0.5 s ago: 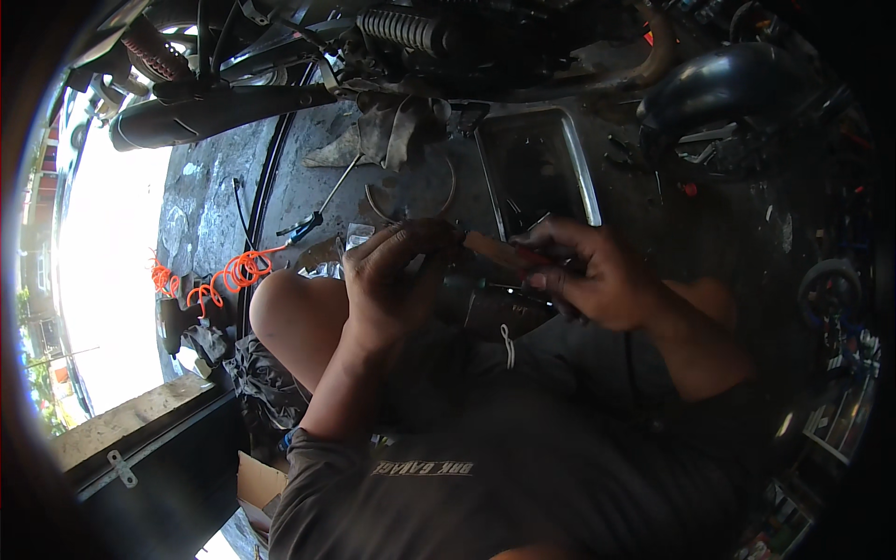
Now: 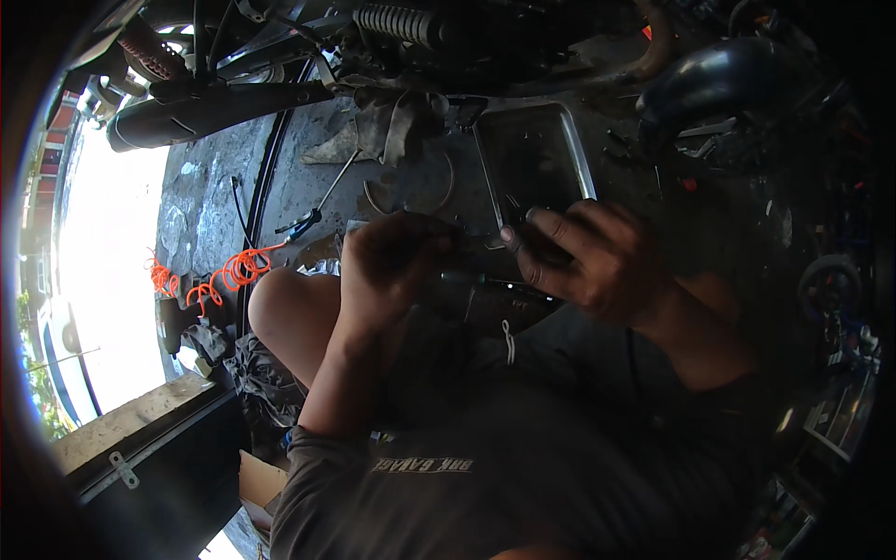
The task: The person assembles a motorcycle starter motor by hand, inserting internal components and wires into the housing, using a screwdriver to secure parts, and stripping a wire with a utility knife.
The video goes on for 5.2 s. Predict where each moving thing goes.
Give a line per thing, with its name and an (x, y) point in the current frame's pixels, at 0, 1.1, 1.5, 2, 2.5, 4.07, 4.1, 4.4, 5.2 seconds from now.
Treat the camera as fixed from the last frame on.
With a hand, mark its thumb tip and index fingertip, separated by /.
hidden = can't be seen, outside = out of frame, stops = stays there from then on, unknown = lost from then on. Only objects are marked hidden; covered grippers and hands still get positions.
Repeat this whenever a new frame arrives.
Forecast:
red utility knife: (521, 252) (521, 260) (526, 259) (527, 257) (532, 263) (594, 271) (594, 269) (590, 266) (582, 250)
left hand: (444, 247)/(449, 236) (442, 256)/(452, 244) (450, 256)/(455, 247) (457, 260)/(463, 250) (457, 263)/(460, 249) (493, 282)/(488, 260) (496, 274)/(490, 250) (501, 277)/(485, 258) (511, 267)/(511, 244)
right hand: (551, 253)/(519, 238) (539, 265)/(521, 240) (536, 261)/(523, 237) (545, 263)/(530, 242) (559, 242)/(532, 237) (537, 290)/(534, 242) (533, 285)/(532, 239) (528, 273)/(529, 243) (532, 256)/(536, 244)

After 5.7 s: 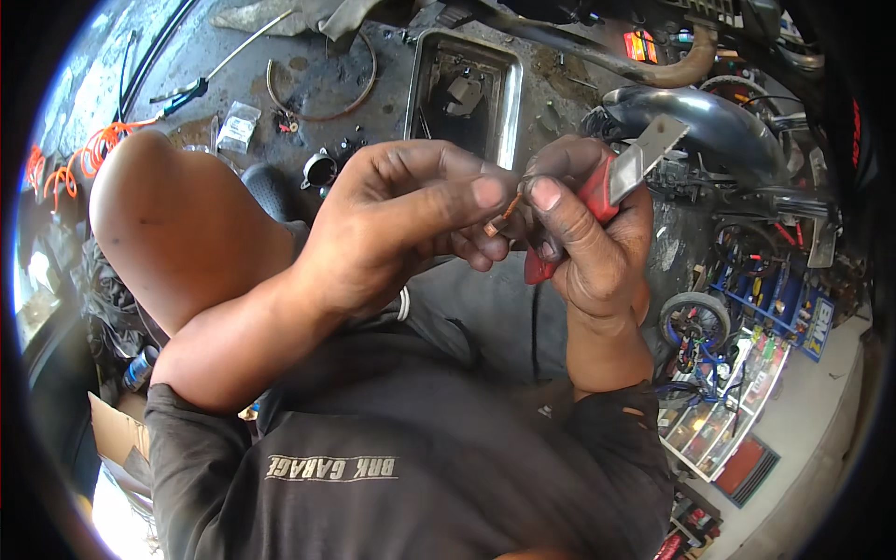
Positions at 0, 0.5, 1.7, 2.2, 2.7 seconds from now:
red utility knife: (602, 188) (594, 207) (590, 184) (552, 178) (547, 190)
small carbon brush with copper wire: (505, 214) (487, 211) (487, 210) (477, 139) (443, 121)
left hand: (481, 179)/(501, 183) (477, 165)/(493, 192) (476, 165)/(484, 191) (449, 154)/(443, 129) (422, 131)/(439, 110)
right hand: (537, 190)/(542, 193) (530, 183)/(532, 169) (522, 194)/(520, 171) (538, 214)/(550, 122) (547, 203)/(546, 124)

